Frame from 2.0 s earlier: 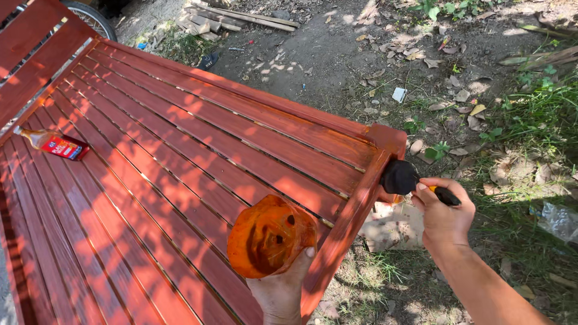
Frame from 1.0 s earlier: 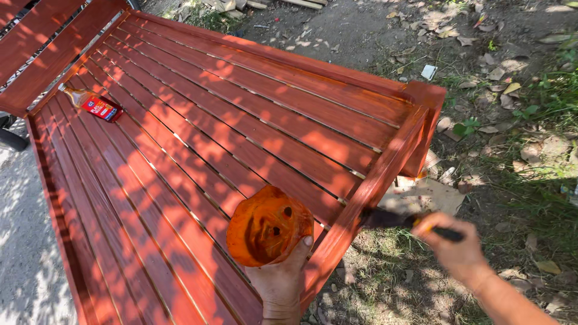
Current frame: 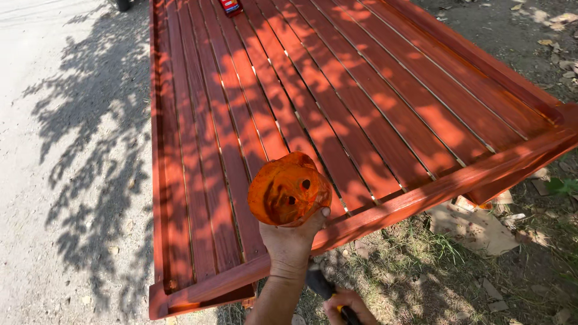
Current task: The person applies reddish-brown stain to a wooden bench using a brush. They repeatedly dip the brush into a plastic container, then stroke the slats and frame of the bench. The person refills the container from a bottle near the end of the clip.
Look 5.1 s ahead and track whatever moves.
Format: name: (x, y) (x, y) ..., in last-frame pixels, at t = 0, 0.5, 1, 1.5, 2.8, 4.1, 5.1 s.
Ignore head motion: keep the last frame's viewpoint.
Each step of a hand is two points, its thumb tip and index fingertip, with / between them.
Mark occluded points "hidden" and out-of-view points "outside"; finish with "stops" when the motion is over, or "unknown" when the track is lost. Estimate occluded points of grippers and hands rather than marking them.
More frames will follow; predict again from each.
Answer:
orange-stained plastic container: (289, 190) (228, 208) (160, 234) (153, 234) (97, 297) (135, 288) (136, 281)
black and yellow paintbrush: (328, 291) (479, 209) (241, 318) (361, 234) (189, 316) (274, 284) (221, 308)
left hand: (323, 209)/(287, 186) (263, 221)/(226, 203) (198, 241)/(165, 229) (189, 240)/(155, 228) (127, 310)/(91, 294) (151, 306)/(125, 277) (163, 300)/(126, 280)
right hand: (332, 301)/(336, 298) (468, 215)/(476, 222) (239, 321)/(241, 318) (367, 235)/(367, 236) outside (279, 292)/(272, 291) (229, 322)/(217, 321)

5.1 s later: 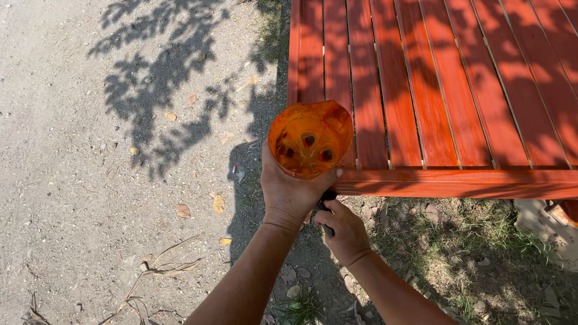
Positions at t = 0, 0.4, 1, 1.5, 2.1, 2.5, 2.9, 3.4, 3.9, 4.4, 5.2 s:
orange-stained plastic container: (310, 139) (323, 137) (315, 137) (369, 127) (390, 119) (368, 122) (337, 123) (294, 124) (245, 141) (243, 140) (225, 142)
black and yellow paintbrush: (325, 209) (437, 211) (384, 211) (391, 215) (499, 214) (453, 210) (437, 208) (453, 207) (319, 205) (342, 214) (333, 211)
left hand: (339, 171)/(293, 134) (356, 166)/(308, 130) (349, 166)/(298, 131) (405, 159)/(352, 122) (426, 150)/(370, 110) (408, 154)/(354, 114) (377, 154)/(318, 116) (335, 153)/(279, 116) (285, 167)/(236, 135) (281, 166)/(233, 134) (254, 164)/(225, 138)
right hand: (327, 225)/(322, 220) (439, 229)/(433, 221) (395, 236)/(386, 228) (400, 243)/(392, 231) (498, 244)/(492, 230) (465, 241)/(456, 230) (440, 233)/(433, 221) (455, 226)/(450, 217) (324, 213)/(324, 210) (351, 221)/(356, 222) (354, 228)/(337, 218)

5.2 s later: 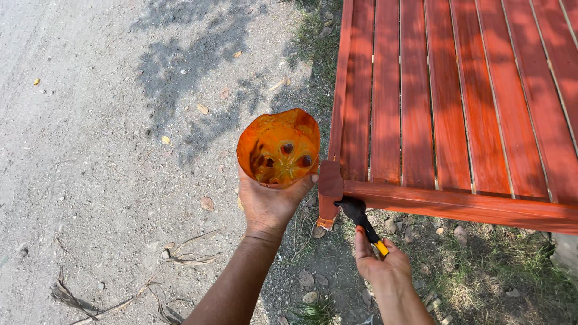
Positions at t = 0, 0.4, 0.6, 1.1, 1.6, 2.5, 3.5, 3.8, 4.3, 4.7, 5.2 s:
orange-stained plastic container: (278, 148) (296, 132) (306, 126) (440, 73) outside outside outside outside outside outside outside
black and yellow paintbrush: (363, 223) (386, 212) (348, 193) (551, 233) outside outside outside outside outside (411, 176) (528, 198)
left hand: (308, 174)/(276, 143) (340, 163)/(286, 128) (351, 159)/(304, 125) (490, 116)/(425, 65) outside/(556, 21) outside outside outside outside outside outside
right hand: (384, 243)/(367, 230) (414, 224)/(410, 227) (355, 195)/(367, 192) (560, 240)/(571, 241) outside outside outside outside outside (404, 177)/(412, 168) (533, 203)/(535, 196)

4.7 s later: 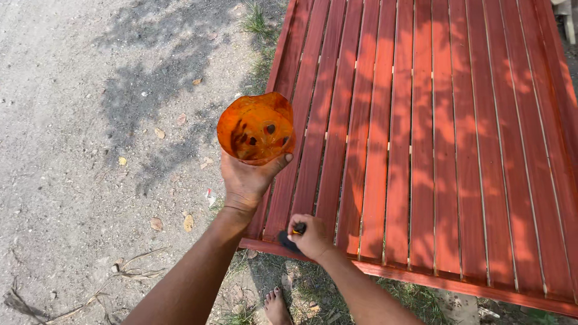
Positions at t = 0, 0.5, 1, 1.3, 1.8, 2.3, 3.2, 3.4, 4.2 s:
orange-stained plastic container: (256, 128) (309, 116) (412, 106) (412, 109) (424, 100) (469, 109) (487, 126) (471, 127) (398, 105)
black and yellow paintbrush: (292, 237) (384, 251) (456, 235) (460, 266) (470, 244) (472, 249) (518, 211) (516, 237) (422, 201)
left hand: (290, 156)/(256, 124) (341, 145)/(302, 111) (446, 137)/(398, 99) (447, 136)/(402, 100) (461, 126)/(412, 95) (498, 140)/(450, 103) (495, 134)/(463, 119) (496, 159)/(456, 118) (425, 135)/(383, 99)
right hand: (288, 236)/(293, 231) (386, 256)/(388, 251) (459, 242)/(460, 237) (464, 264)/(463, 257) (474, 249)/(473, 243) (477, 254)/(475, 247) (520, 218)/(520, 213) (521, 251)/(519, 243) (424, 211)/(424, 206)

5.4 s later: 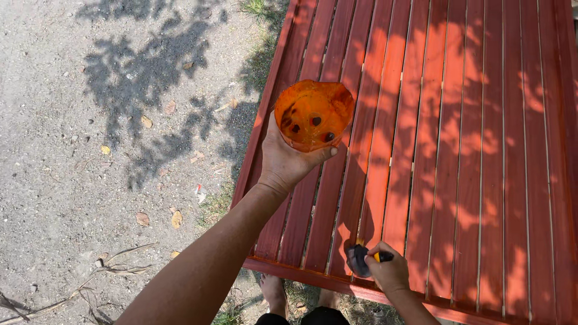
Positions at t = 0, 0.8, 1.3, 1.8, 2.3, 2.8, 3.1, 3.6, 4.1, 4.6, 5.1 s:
orange-stained plastic container: (313, 115) (318, 91) (329, 91) (323, 93) (300, 101) (279, 106) (277, 103) (272, 100) (261, 98) (283, 94) (293, 101)
black and yellow paintbrush: (367, 259) (381, 121) (344, 192) (337, 221) (338, 252) (341, 161) (321, 210) (317, 244) (341, 129) (321, 208) (313, 246)
left hand: (336, 149)/(301, 107) (306, 90)/(305, 90) (351, 121)/(316, 84) (346, 127)/(306, 87) (324, 134)/(285, 95) (303, 137)/(263, 100) (303, 133)/(267, 97) (298, 128)/(260, 93) (286, 122)/(249, 94) (305, 121)/(273, 90) (314, 133)/(278, 94)
right hand: (366, 258)/(371, 257) (379, 120)/(385, 121) (342, 198)/(346, 196) (337, 212)/(342, 211) (336, 254)/(341, 250) (337, 173)/(339, 169) (322, 229)/(315, 224) (316, 239)/(319, 237) (340, 123)/(345, 123) (321, 209)/(325, 207) (310, 240)/(313, 237)

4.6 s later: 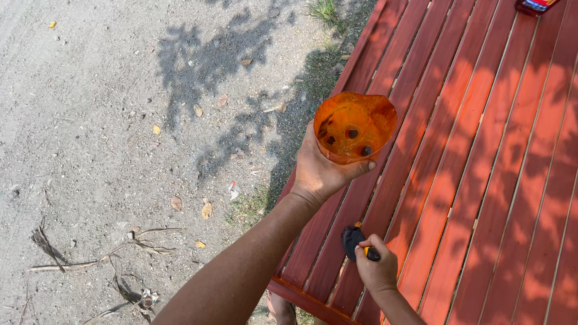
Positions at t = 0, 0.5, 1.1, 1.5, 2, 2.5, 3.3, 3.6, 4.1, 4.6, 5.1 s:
orange-stained plastic container: (354, 127) (363, 137) (333, 128) (344, 131) (335, 114) (352, 99) (304, 120) (303, 125) (281, 122) (279, 116) (279, 122)
black and yellow paintbrush: (359, 245) (342, 283) (348, 213) (317, 282) (377, 169) (338, 238) (319, 231) (301, 264) (297, 263) (325, 273) (306, 262)
left hand: (374, 163)/(342, 119) (381, 177)/(347, 125) (349, 157)/(323, 118) (362, 167)/(332, 119) (354, 143)/(328, 106) (361, 118)/(342, 90) (317, 154)/(297, 110) (319, 163)/(294, 113) (300, 165)/(269, 113) (300, 159)/(268, 104) (298, 166)/(269, 110)
right hand: (358, 245)/(364, 245) (340, 276)/(344, 274) (349, 216)/(354, 217) (318, 280)/(323, 279) (378, 170)/(382, 167) (338, 263)/(331, 256) (322, 236)/(326, 234) (305, 264)/(305, 258) (301, 264)/(300, 258) (329, 276)/(329, 269) (308, 263)/(308, 257)

